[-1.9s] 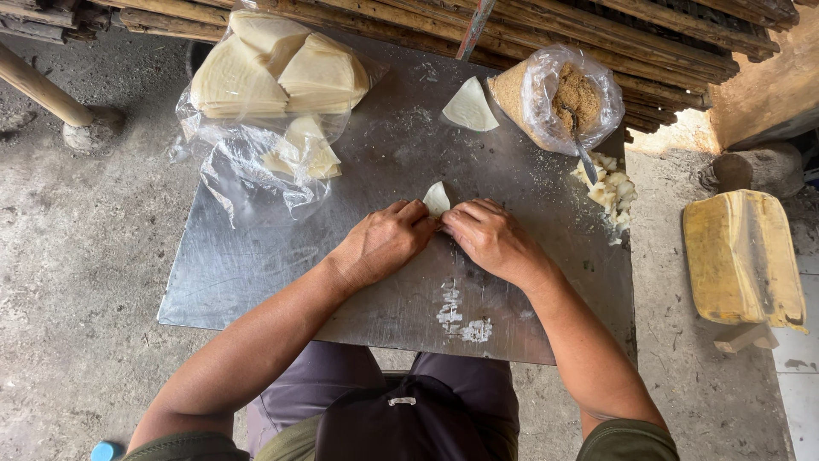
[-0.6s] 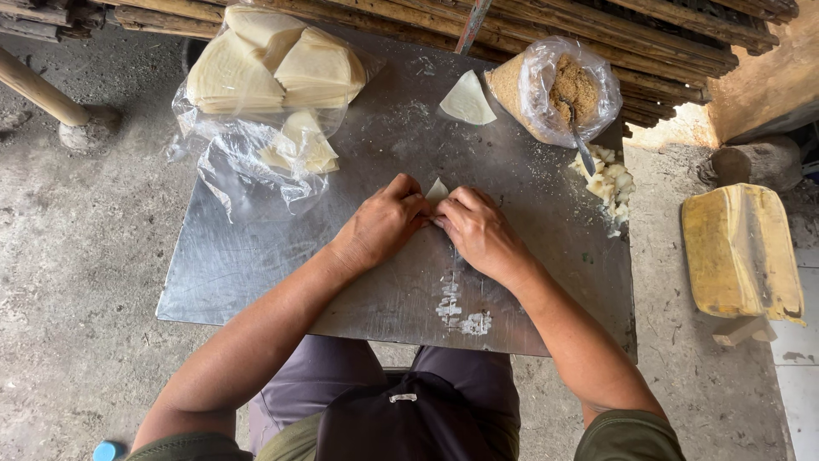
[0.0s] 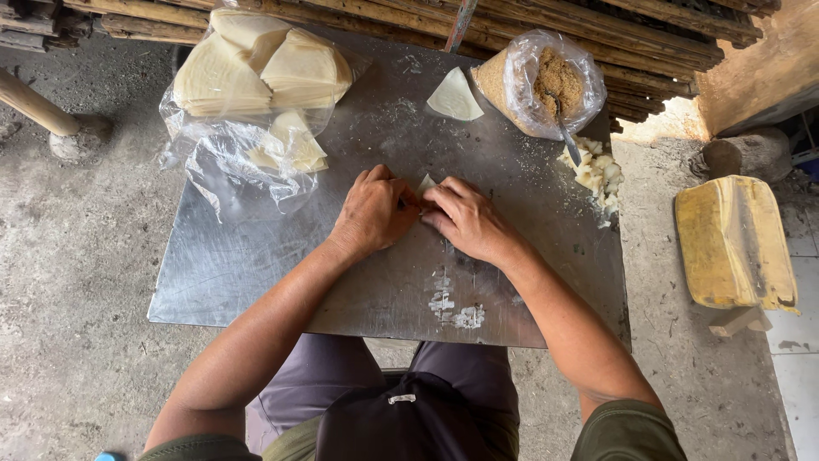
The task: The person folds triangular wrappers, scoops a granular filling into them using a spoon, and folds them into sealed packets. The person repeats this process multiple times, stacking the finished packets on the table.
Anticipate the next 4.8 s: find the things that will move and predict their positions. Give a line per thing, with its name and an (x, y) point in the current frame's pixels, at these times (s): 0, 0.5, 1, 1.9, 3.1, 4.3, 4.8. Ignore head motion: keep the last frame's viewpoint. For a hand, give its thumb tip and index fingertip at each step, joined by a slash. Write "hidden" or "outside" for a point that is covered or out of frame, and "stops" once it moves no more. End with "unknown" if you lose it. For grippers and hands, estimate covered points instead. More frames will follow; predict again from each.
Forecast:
triangular pastry wrapper: (425, 196) (426, 196) (423, 193) (427, 184) (415, 159) hidden hidden
left hand: (410, 210)/(408, 200) (414, 218)/(412, 205) (412, 201)/(409, 185) (405, 197)/(418, 180) (389, 170)/(399, 139) (391, 174)/(399, 148) (388, 175)/(397, 150)
right hand: (426, 218)/(429, 205) (427, 208)/(433, 203) (432, 207)/(434, 198) (438, 198)/(436, 180) (424, 162)/(421, 149) (426, 432)/(406, 408) (430, 128)/(436, 107)

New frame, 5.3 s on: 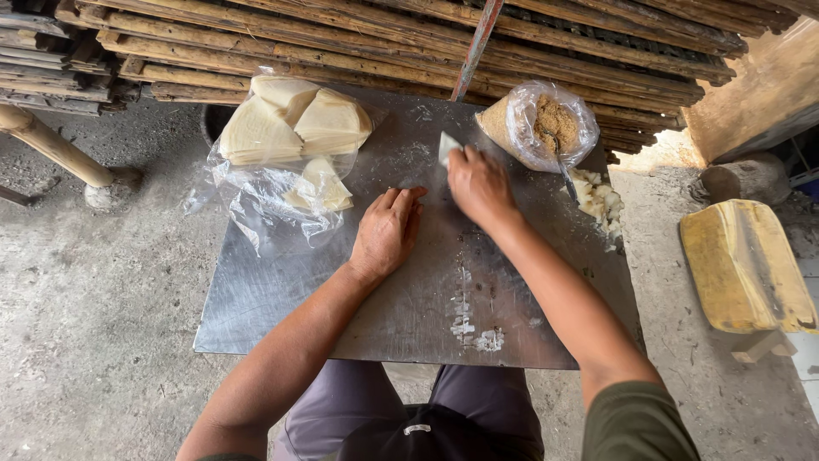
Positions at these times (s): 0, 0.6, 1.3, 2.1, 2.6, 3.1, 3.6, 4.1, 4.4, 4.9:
triangular pastry wrapper: (448, 149) (449, 225) stops
metal spoon: (566, 175) (566, 175) (578, 128) (611, 145) (534, 178) (488, 208) (484, 207) (554, 165) (595, 136) (568, 153)
left hand: (416, 207)/(420, 190) (432, 241)/(426, 211) (428, 253)/(427, 211) (428, 249)/(416, 233) (416, 235)/(410, 228) (417, 232)/(413, 220) (418, 232)/(414, 222) (419, 230)/(417, 219) (421, 230)/(419, 217) (428, 235)/(426, 219)
right hand: (456, 168)/(459, 163) (552, 177)/(595, 154) (592, 132)/(592, 135) (650, 142)/(642, 139) (582, 159)/(580, 160) (516, 194)/(509, 199) (514, 203)/(508, 204) (607, 148)/(602, 155) (634, 135)/(625, 138) (571, 150)/(592, 133)

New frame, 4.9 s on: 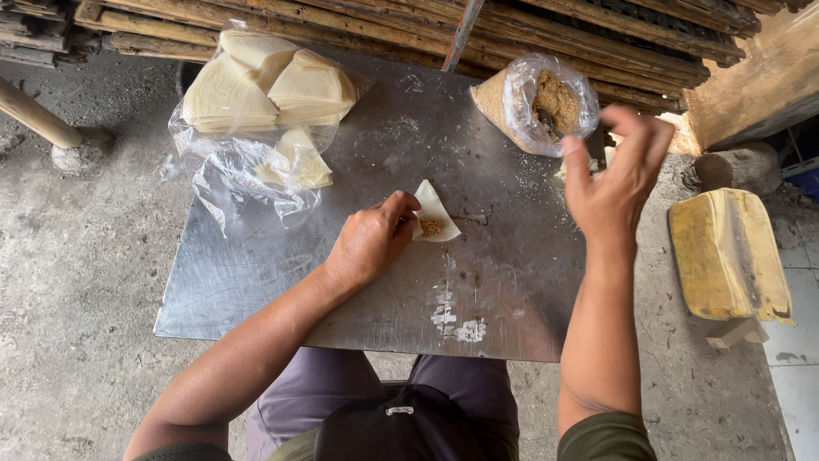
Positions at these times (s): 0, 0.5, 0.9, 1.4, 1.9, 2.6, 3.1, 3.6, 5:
left hand: (410, 223)/(409, 206) (415, 225)/(413, 206) (417, 229)/(418, 207) (420, 234)/(426, 223) (416, 241)/(424, 227) (417, 233)/(418, 220) (416, 228)/(414, 215) (419, 214)/(416, 206) (416, 216)/(412, 207)
right hand: (569, 138)/(593, 121) (458, 231)/(460, 221) (440, 226)/(444, 219) (436, 226)/(434, 215) (438, 238)/(435, 223) (433, 250)/(438, 219) (435, 228)/(435, 221) (436, 223)/(435, 216) (428, 224)/(432, 211)

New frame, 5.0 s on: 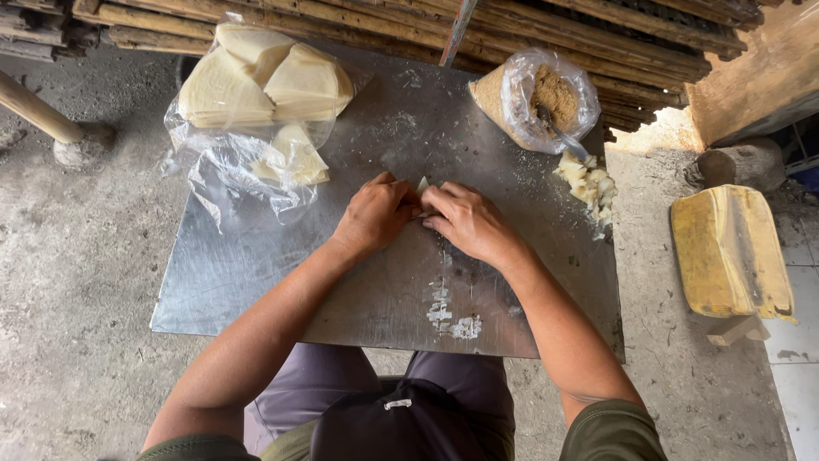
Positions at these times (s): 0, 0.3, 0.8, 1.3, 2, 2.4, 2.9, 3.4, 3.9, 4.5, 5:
triangular pastry wrapper: (422, 197) (425, 195) (423, 193) (425, 190) (426, 173) (420, 169) (420, 350) hidden hidden hidden hidden
small stack of triangular wrappers: (292, 158) (292, 158) (292, 158) (292, 158) (292, 158) (292, 158) (292, 158) (292, 158) (292, 158) (294, 135) (351, 166)
left hand: (414, 210)/(410, 202) (418, 215)/(414, 203) (413, 203)/(412, 195) (416, 198)/(413, 189) (395, 188)/(417, 168) (393, 184)/(412, 160) (380, 175)/(401, 150) (369, 204)/(360, 193) (323, 228)/(325, 207) (313, 168)/(312, 162) (340, 154)/(340, 150)
right hand: (426, 219)/(430, 206) (429, 212)/(431, 206) (428, 207)/(430, 197) (440, 207)/(436, 189) (456, 170)/(441, 139) (429, 172)/(431, 163) (442, 355)/(432, 352) (429, 283)/(413, 273) (383, 388)/(374, 365) (403, 419)/(392, 388) (439, 296)/(422, 266)

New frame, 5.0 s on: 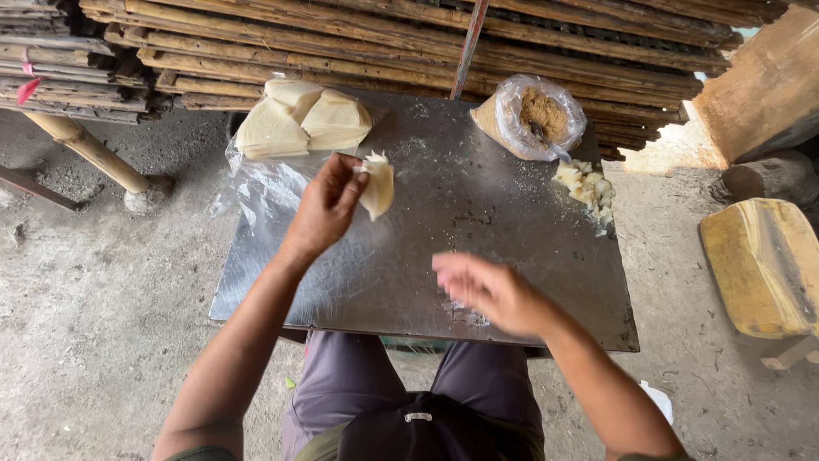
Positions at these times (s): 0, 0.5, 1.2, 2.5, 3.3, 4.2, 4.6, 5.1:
small stack of triangular wrappers: (375, 183) (432, 174) (431, 166) (442, 177) (421, 182) (425, 192) stops
left hand: (365, 174)/(365, 171) (399, 168)/(405, 161) (418, 187)/(432, 178) (436, 206)/(438, 194) (405, 182)/(426, 193) (429, 197)/(432, 194) stops
right hand: (456, 293)/(441, 268) (439, 183)/(438, 167) (441, 185)/(433, 167) (459, 189)/(464, 176) (431, 210)/(432, 191) (442, 203)/(441, 197) (441, 206)/(438, 205) (441, 206)/(441, 206)

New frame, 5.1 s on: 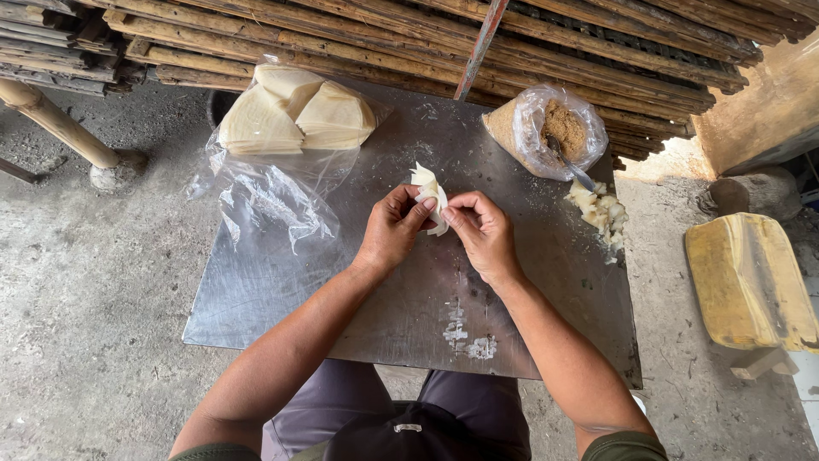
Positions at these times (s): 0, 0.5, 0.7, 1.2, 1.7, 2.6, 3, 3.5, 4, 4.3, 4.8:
small stack of triangular wrappers: (430, 195) (392, 173) (398, 173) (405, 180) (413, 187) (408, 188) stops
triangular pastry wrapper: hidden (493, 143) (435, 150) (417, 157) (409, 153) stops
triangular pastry wrapper: hidden hidden hidden hidden (440, 158) (463, 131) (436, 155) (461, 142) (425, 157) (422, 162) (419, 162)
left hand: (430, 200)/(433, 199) (380, 169)/(382, 170) (382, 167)/(384, 168) (393, 174)/(398, 175) (401, 176)/(402, 182) (392, 175)/(393, 179) stops
right hand: (447, 211)/(447, 210) (498, 145)/(504, 132) (439, 168)/(434, 159) (440, 160)/(435, 145) (456, 155)/(459, 151) (459, 155)/(455, 150) (446, 172)/(442, 164) (481, 143)/(482, 135) (434, 174)/(426, 168) (433, 179)/(425, 173) (433, 187)/(424, 185)

